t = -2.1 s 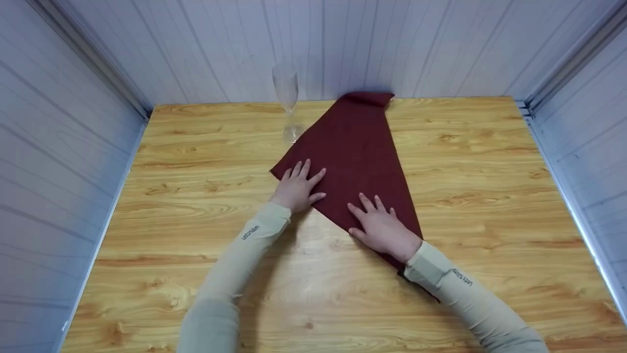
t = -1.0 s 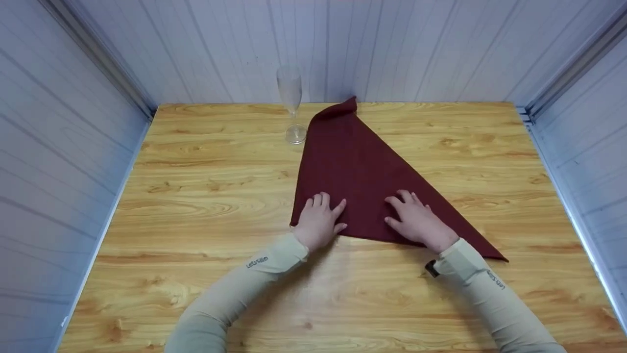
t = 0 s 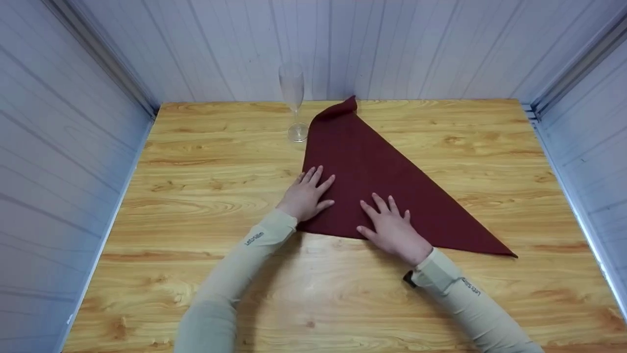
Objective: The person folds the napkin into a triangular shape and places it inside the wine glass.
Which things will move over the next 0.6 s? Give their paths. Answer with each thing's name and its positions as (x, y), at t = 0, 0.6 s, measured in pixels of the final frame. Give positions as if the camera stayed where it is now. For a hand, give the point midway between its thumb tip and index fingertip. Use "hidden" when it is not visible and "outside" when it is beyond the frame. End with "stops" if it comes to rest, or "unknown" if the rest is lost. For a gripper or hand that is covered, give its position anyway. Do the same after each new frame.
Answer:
left hand: (331, 188) (341, 208)
right hand: (356, 213) (373, 202)

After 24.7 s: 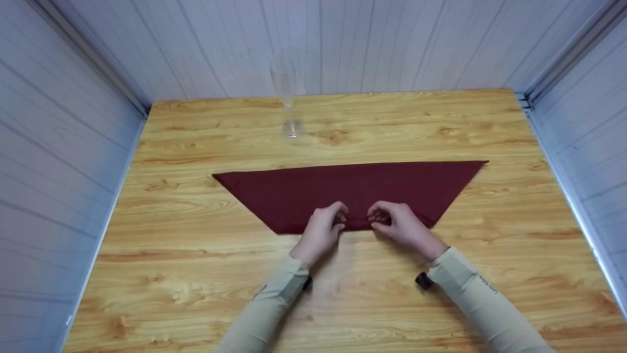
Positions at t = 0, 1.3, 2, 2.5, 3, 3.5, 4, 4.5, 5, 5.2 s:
dark red cloth napkin: (354, 194) (353, 192) (354, 207) stops
left hand: (342, 217) (340, 217) (339, 227) (337, 223) (335, 222) (337, 227) (336, 224) (332, 217) stops

